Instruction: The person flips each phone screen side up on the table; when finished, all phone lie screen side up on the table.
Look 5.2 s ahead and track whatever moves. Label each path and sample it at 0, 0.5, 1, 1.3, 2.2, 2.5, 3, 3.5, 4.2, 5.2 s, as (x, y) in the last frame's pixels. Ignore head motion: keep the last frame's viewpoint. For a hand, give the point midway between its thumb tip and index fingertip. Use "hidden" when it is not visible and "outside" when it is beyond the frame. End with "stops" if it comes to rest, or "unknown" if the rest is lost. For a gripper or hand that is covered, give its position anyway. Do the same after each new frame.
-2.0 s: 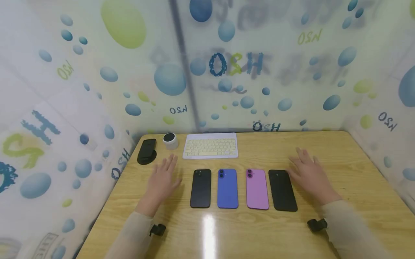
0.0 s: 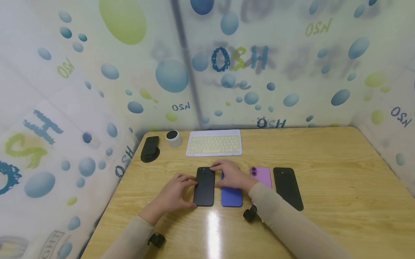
left hand: (194, 195) (194, 194) (197, 194) (198, 194) (197, 187) (195, 186) (193, 186) (189, 186) (186, 187) (188, 189)
right hand: (208, 177) (208, 175) (207, 172) (206, 172) (200, 172) (197, 172) (195, 172) (197, 177) (201, 179) (203, 178)

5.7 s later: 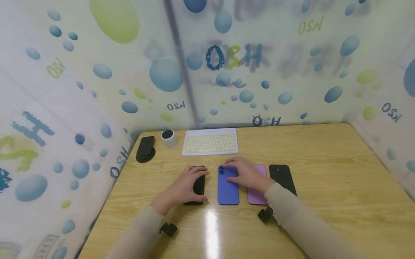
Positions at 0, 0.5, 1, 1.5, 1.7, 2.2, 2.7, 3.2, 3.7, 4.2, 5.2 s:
blue phone: (228, 185) (228, 185) (228, 185) (228, 185) (228, 185) (227, 184) (228, 184) (226, 183) (223, 183) (219, 183) (216, 182)
left hand: (205, 186) (216, 190) (217, 190) (218, 190) (218, 190) (218, 190) (221, 191) (222, 189) (218, 186) (214, 184) (207, 185)
right hand: (220, 173) (232, 174) (232, 175) (232, 175) (232, 175) (231, 172) (230, 171) (226, 171) (221, 171) (216, 171) (220, 176)

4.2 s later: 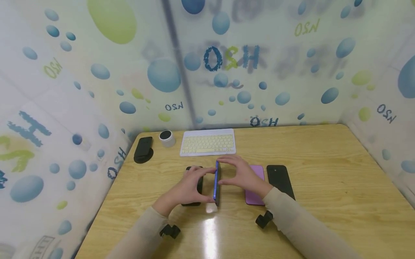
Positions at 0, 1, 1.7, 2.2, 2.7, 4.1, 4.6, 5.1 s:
pink phone: (255, 185) (255, 185) (255, 185) (255, 185) (255, 185) (256, 185) (255, 185) (256, 173)
left hand: (212, 185) (205, 185) (211, 188) (212, 189) (219, 183) (244, 190) stops
right hand: (214, 172) (217, 177) (227, 176) (228, 176) (238, 173) (259, 173) (259, 174) (254, 173)

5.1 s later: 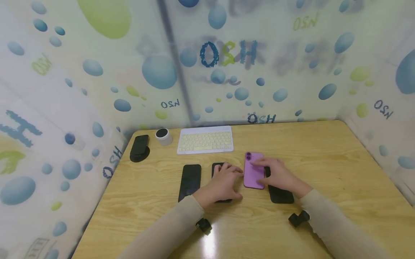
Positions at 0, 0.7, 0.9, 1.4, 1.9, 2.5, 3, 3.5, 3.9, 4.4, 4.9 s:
pink phone: (254, 170) (254, 171) (254, 173) (252, 177) (249, 179) (252, 181) (253, 180) (250, 181) stops
left hand: (241, 186) (244, 184) (244, 184) (241, 184) (239, 186) (244, 190) (249, 188) (246, 184) (241, 183) (236, 186) (236, 188)
right hand: (252, 171) (255, 160) (254, 161) (254, 164) (253, 168) (255, 166) (253, 167) (248, 168) (243, 170) (248, 173) (252, 175)

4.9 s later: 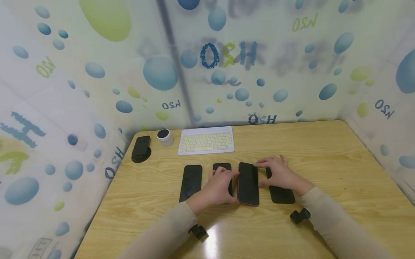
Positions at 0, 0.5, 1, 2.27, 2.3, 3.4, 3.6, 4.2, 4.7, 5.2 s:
left hand: (237, 188) (238, 189) (245, 186) (269, 189) (269, 189) (271, 190) (274, 190) (279, 188) (277, 184) (269, 183)
right hand: (252, 175) (253, 174) (260, 171) (282, 173) (282, 173) (286, 172) (286, 170) (283, 169) (277, 170) (272, 169)

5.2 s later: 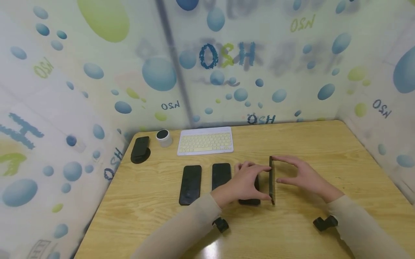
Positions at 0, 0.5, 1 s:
black phone: (272, 181) (273, 181) (280, 185)
right hand: (271, 169) (275, 174) (283, 176)

